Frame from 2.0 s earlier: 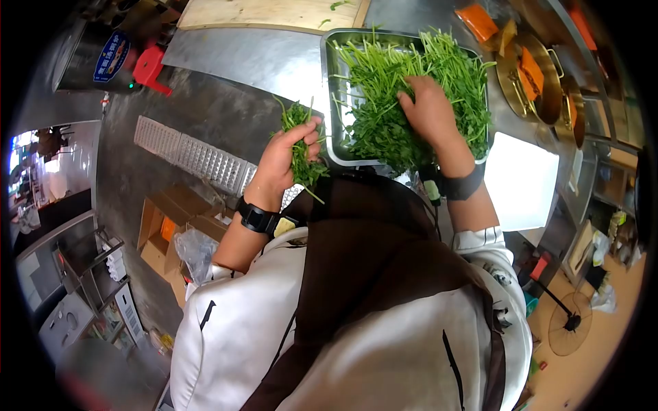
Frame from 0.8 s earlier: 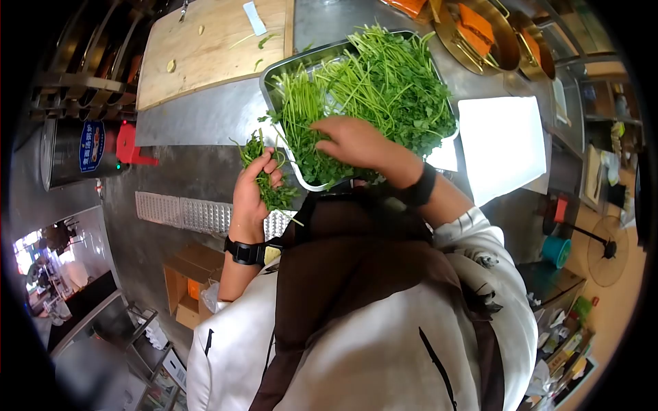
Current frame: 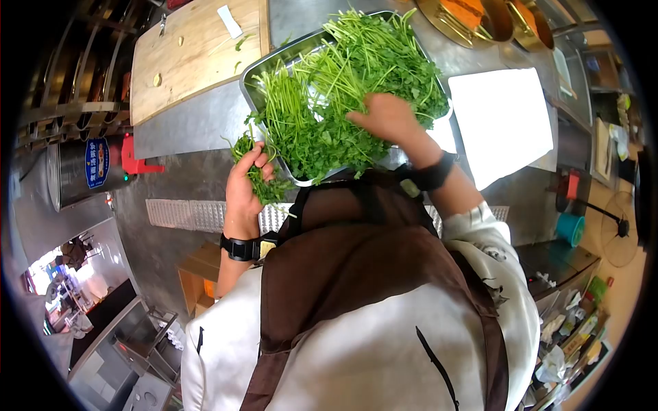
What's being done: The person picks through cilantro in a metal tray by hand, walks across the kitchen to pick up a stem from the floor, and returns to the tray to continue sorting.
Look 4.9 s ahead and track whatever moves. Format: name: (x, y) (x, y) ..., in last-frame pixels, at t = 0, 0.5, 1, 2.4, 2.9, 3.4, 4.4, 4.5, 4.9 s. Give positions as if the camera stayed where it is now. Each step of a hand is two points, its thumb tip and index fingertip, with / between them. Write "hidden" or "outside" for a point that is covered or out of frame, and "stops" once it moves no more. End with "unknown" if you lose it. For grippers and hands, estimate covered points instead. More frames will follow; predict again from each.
small bunch of cilantro scraps: (257, 173) (255, 174) (259, 170) (254, 182) (251, 182) (253, 182) (298, 178) (296, 181) (289, 182)
left hand: (256, 146)/(262, 141) (254, 149)/(260, 145) (257, 142)/(264, 139) (252, 155)/(258, 150) (247, 155)/(254, 150) (250, 155)/(256, 149) (297, 145)/(303, 146) (296, 148)/(301, 148) (285, 154)/(289, 156)
right hand: (360, 111)/(371, 104) (315, 143)/(309, 130) (379, 105)/(383, 100) (388, 87)/(388, 79) (405, 66)/(407, 62) (346, 139)/(352, 133) (306, 135)/(301, 131) (305, 132)/(305, 130) (322, 112)/(322, 98)

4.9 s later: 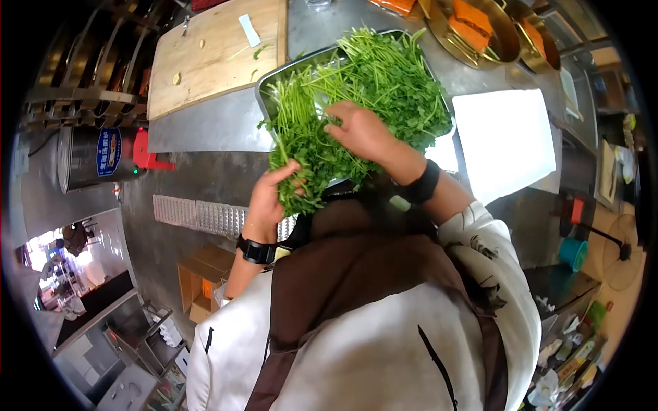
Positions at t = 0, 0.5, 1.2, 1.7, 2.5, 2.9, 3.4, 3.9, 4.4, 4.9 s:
small bunch of cilantro scraps: (293, 187) (283, 186) (263, 187) (277, 178) (316, 177) (316, 188) (323, 174) (303, 183) (285, 187) (293, 168)
left hand: (292, 161)/(295, 163) (278, 159)/(283, 162) (255, 163)/(263, 164) (273, 150)/(283, 147) (327, 145)/(335, 144) (344, 146)/(355, 151) (336, 143)/(342, 149) (305, 149)/(313, 154) (287, 157)/(294, 161) (293, 133)/(305, 134)
right hand: (329, 124)/(330, 110) (369, 76)/(367, 75) (359, 65)/(361, 65) (379, 45)/(374, 48) (331, 195)/(328, 193) (327, 196)/(321, 195) (359, 136)/(353, 129) (344, 79)/(342, 80) (340, 69)/(340, 70) (360, 54)/(360, 53)

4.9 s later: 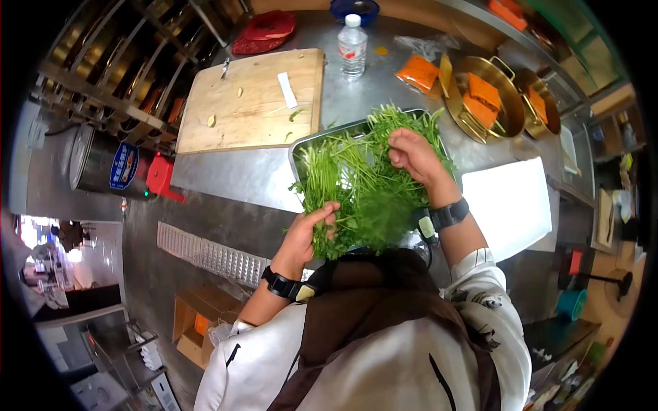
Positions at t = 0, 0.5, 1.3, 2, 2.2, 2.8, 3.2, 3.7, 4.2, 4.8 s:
small bunch of cilantro scraps: (324, 233) (352, 222) (399, 309) (409, 363) (415, 367) (430, 374) (457, 366) (529, 326) (576, 294) (606, 260)
left hand: (328, 203)/(337, 204) (355, 186)/(362, 190) (420, 289)/(402, 317) (429, 364)/(420, 363) (432, 368)/(422, 369) (448, 376)/(438, 379) (470, 366)/(458, 370) (535, 327)/(526, 331) (585, 291)/(582, 293) (614, 256)/(611, 259)
right hand: (391, 137)/(391, 136) (378, 207)/(375, 198) (418, 315)/(419, 303) (453, 393)/(467, 396) unknown

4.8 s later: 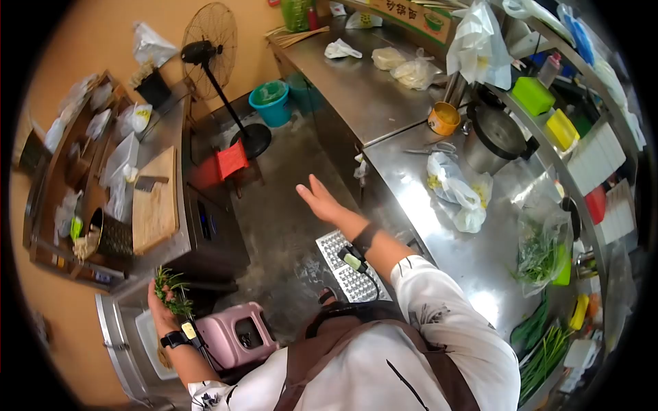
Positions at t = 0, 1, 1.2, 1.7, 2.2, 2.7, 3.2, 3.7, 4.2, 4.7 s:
small bunch of cilantro scraps: (173, 295) (164, 171) (171, 158) (232, 160) (241, 147) (245, 136) (218, 119) (249, 142) (248, 140) (270, 86)
left hand: (151, 275)/(161, 278) (156, 152)/(163, 154) (165, 143)/(171, 145) (228, 144)/(232, 146) (241, 132)/(244, 136) (245, 121)/(249, 124) (217, 109)/(224, 111) (250, 126)/(256, 131) (250, 127)/(252, 132) (272, 70)/(274, 72)
right hand: (299, 188)/(314, 176) (304, 108)/(315, 109) (309, 107)/(319, 105) (329, 151)/(333, 151) (330, 137)/(333, 139) (380, 108)/(384, 114) (333, 101)/(338, 104) (364, 151)/(360, 153) (378, 138)/(379, 140) (461, 123)/(455, 123)

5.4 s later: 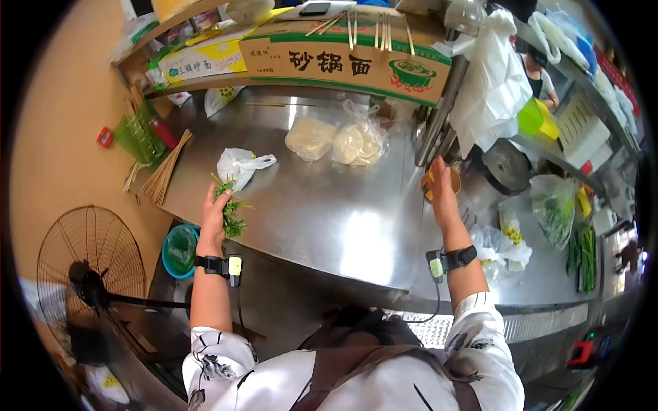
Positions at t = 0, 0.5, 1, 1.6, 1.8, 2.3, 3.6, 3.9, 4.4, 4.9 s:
small bunch of cilantro scraps: (230, 209) (234, 198) (267, 185) (294, 184) (298, 183) (306, 214) (314, 276) (273, 279) (236, 275) (173, 242)
left hand: (229, 188)/(216, 177) (234, 172)/(230, 162) (273, 168)/(265, 153) (302, 166)/(294, 152) (306, 166)/(298, 151) (311, 196)/(311, 190) (256, 278)/(277, 264) (210, 305)/(228, 293) (184, 338)/(193, 331) (172, 334)/(181, 330)
right hand: (447, 167)/(438, 157) (447, 161)/(440, 153) (434, 158)/(424, 153) (421, 153)/(414, 154) (418, 153)/(412, 153) (381, 185)/(384, 180) (289, 272)/(280, 262) (234, 274)/(232, 270) (198, 262)/(199, 265) (160, 226)/(173, 226)

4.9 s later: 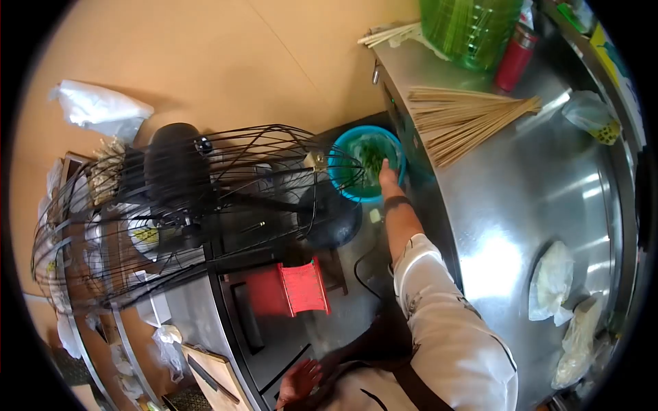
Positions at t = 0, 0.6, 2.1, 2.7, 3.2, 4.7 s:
left hand: (297, 362)/(309, 357) (316, 329)/(333, 329) (473, 359)/(468, 351) (487, 374)/(478, 376) (494, 385)/(488, 387) (501, 410)/(498, 408)

